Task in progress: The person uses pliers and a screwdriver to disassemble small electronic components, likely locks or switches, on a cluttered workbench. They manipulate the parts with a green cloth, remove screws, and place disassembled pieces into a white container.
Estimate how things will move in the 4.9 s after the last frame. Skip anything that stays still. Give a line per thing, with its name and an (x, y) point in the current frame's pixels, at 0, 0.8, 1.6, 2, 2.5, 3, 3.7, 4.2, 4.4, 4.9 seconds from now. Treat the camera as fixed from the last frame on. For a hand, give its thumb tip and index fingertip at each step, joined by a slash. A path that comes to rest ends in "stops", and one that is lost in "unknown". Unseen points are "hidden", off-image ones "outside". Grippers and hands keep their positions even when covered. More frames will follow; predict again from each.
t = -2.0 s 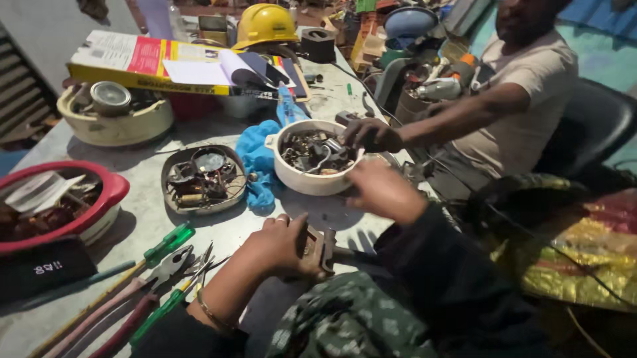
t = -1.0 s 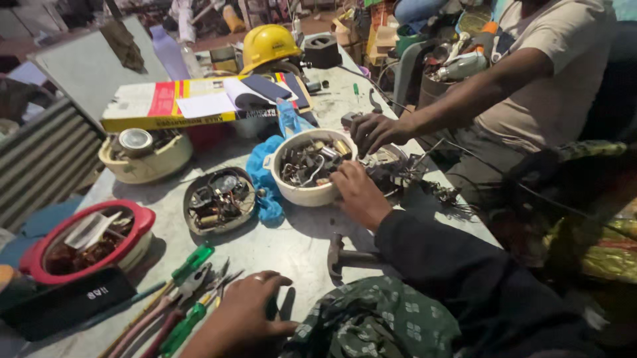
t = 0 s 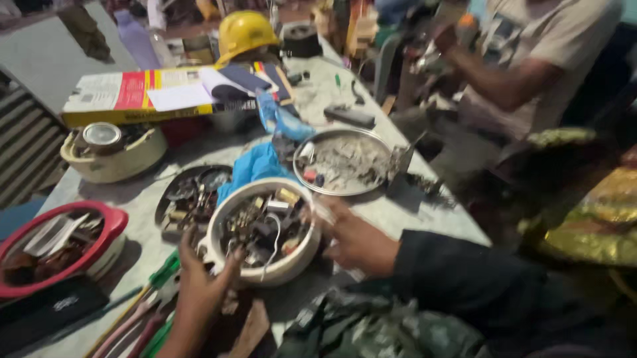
white bowl of scrap parts: (265, 231) (268, 235) (291, 245) (292, 245) (287, 248) (287, 248) (305, 250) (303, 251) (306, 249) (300, 249)
metal hammer: hidden (358, 335) (328, 345) stops
bent white wire: (276, 234) (276, 234) (276, 234) (276, 234) (276, 234) (276, 234) (276, 234) (347, 276) (303, 240) (282, 257)
left hand: (239, 255)/(189, 229) (225, 257)/(209, 240) (249, 272)/(228, 256) (247, 275)/(225, 263) (242, 272)/(222, 267) (241, 273)/(222, 266) (274, 294)/(243, 302) (277, 285)/(261, 275) (272, 274)/(242, 263) (272, 285)/(271, 252)
right hand: (325, 257)/(308, 216) (386, 334)/(369, 323) (421, 195)/(422, 184) (426, 181)/(425, 176) (371, 183)/(374, 178) (358, 182)/(359, 183) (331, 227)/(324, 217) (332, 252)/(329, 240) (335, 210)/(324, 211) (325, 255)/(305, 252)

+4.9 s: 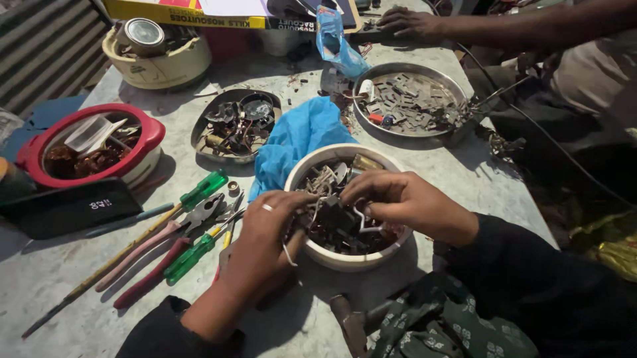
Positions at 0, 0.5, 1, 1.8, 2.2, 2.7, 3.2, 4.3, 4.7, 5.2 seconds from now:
bent white wire: (320, 207) (384, 178) (340, 238) hidden hidden hidden (108, 144) stops
clear lid with white label: (93, 133) (93, 133) (93, 133) (93, 133) (96, 126) (104, 125) (79, 101) outside outside outside
black smartphone: (74, 209) (74, 209) (74, 209) (74, 209) (74, 209) (74, 209) (74, 209) (74, 209) (77, 224) (100, 237)
left hand: (304, 233)/(310, 199) (291, 213)/(296, 200) (286, 206)/(293, 185) (65, 124)/(33, 120) (105, 108)/(74, 112) (118, 115)/(75, 125) (107, 96)/(57, 100) (23, 152)/outside (58, 152)/outside (116, 264)/(99, 217)
right hand: (368, 216)/(346, 207) (381, 184)/(381, 167) (368, 219)/(353, 208) (354, 211)/(348, 179) (355, 208)/(349, 177) (366, 213)/(359, 183) (369, 208)/(360, 176) (366, 209)/(357, 183) (362, 206)/(353, 181) (360, 207)/(351, 181)

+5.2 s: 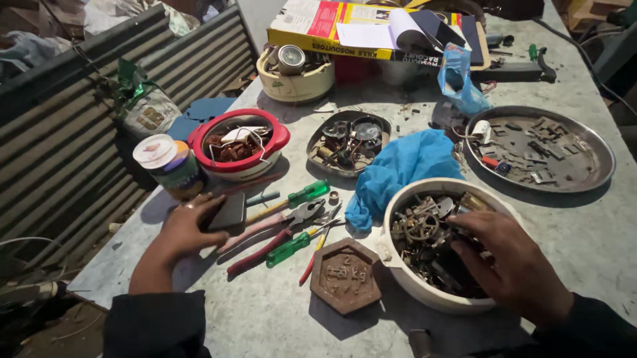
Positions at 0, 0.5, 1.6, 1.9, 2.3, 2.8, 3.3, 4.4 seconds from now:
white bowl of scrap parts: (453, 244) (453, 244) (453, 244) (453, 244) (453, 244) (456, 243) (461, 214) (461, 214)
black smartphone: (221, 213) (200, 216) (204, 238) stops
spoked metal gear wheel: (423, 228) (423, 228) (423, 228) (429, 233) (424, 226) (407, 215) (460, 318) (466, 219)
black switch block with metal terminals: hidden hidden hidden hidden (451, 250) (442, 241) outside (446, 333)
left hand: (225, 238)/(223, 197) (208, 200)/(199, 197) (311, 194)/(304, 169) (427, 248)/(431, 201) (415, 254)/(412, 191) (409, 240)/(408, 215) (446, 333)/(471, 319) (436, 313)/(435, 287)
right hand: (459, 248)/(455, 219) (455, 250)/(452, 220) (440, 264)/(437, 230) (474, 252)/(469, 229) (467, 265)/(470, 243) (454, 313)/(479, 212) (479, 285)/(477, 221) (471, 343)/(457, 298)

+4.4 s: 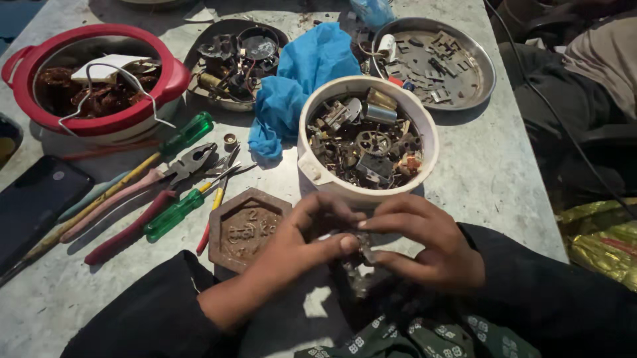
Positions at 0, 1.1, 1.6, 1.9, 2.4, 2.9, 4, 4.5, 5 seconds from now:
black switch block with metal terminals: (358, 259) (346, 249) (347, 263) (341, 259) (336, 249) (331, 231) (328, 224) (310, 198) (230, 56)
left hand: (348, 242)/(346, 217) (353, 279)/(366, 212) (357, 292)/(367, 238) (346, 279)/(359, 234) (345, 266)/(354, 225) (346, 243)/(348, 216) (345, 249)/(334, 193) (309, 213)/(287, 154) (253, 72)/(220, 18)
right hand: (379, 262)/(366, 225) (368, 252)/(362, 229) (371, 275)/(365, 251) (368, 275)/(370, 235) (363, 264)/(363, 222) (376, 262)/(372, 211) (372, 233)/(372, 212) (369, 233)/(370, 197) (349, 233)/(339, 207)

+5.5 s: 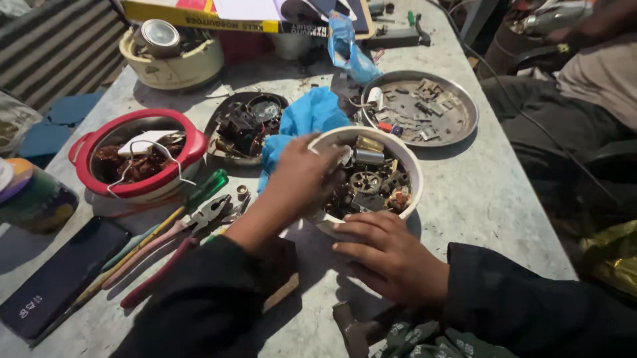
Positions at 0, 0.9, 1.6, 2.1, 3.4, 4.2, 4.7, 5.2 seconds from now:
metal hammer: (370, 328) (370, 328) (370, 328) (363, 342) (431, 253) stops
small white and metal switch: (336, 164) (349, 174) (340, 240) (206, 192) (324, 240) (325, 255) (351, 271) (348, 267)
small green-handled screwdriver: (210, 246) (210, 246) (210, 246) (210, 246) (353, 267) (397, 230) (392, 245) (393, 248)
left hand: (339, 173)/(342, 144) (326, 161)/(327, 145) (345, 263)/(332, 220) (236, 190)/(224, 172) (339, 246)/(348, 232) (341, 261)/(350, 257) (370, 284)/(380, 283) (366, 274)/(378, 274)
right hand: (353, 272)/(339, 249) (369, 224)/(387, 168) (369, 264)/(360, 221) (362, 327)/(344, 304) (366, 274)/(342, 274) (419, 233)/(406, 213) (425, 238)/(405, 221) (424, 239)/(407, 221)

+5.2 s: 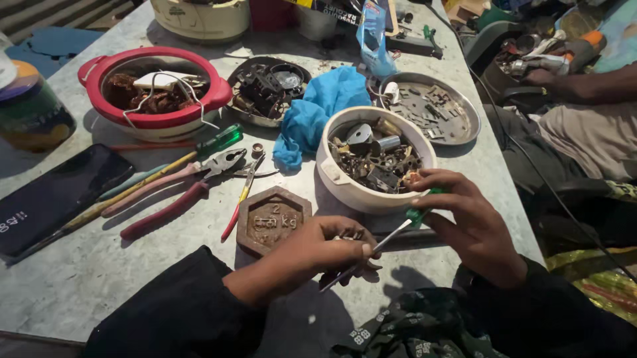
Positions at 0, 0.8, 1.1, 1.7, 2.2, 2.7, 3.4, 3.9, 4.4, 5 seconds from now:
small white and metal switch: (348, 242) (338, 243) (322, 242) (311, 212) (305, 224) (307, 226) (309, 229) (311, 230) (309, 232) (308, 235)
small green-handled screwdriver: (414, 217) (396, 243) (380, 247) (364, 227) (364, 233) (362, 235) (360, 238) stops
left hand: (367, 249)/(375, 253) (351, 256)/(350, 262) (331, 233)/(333, 239) (330, 219)/(333, 200) (330, 231)/(327, 212) (334, 232)/(330, 217) (338, 235)/(329, 222) (338, 236)/(333, 217) (337, 240)/(333, 225) (339, 243)/(328, 229)
right hand: (423, 226)/(413, 205) (411, 247)/(395, 233) (385, 253)/(379, 233) (371, 244)/(365, 221) (368, 251)/(368, 228) (369, 251)/(362, 231) (368, 253)/(362, 233) (368, 254)/(362, 232) (366, 251)/(354, 233) (364, 255)/(354, 235)

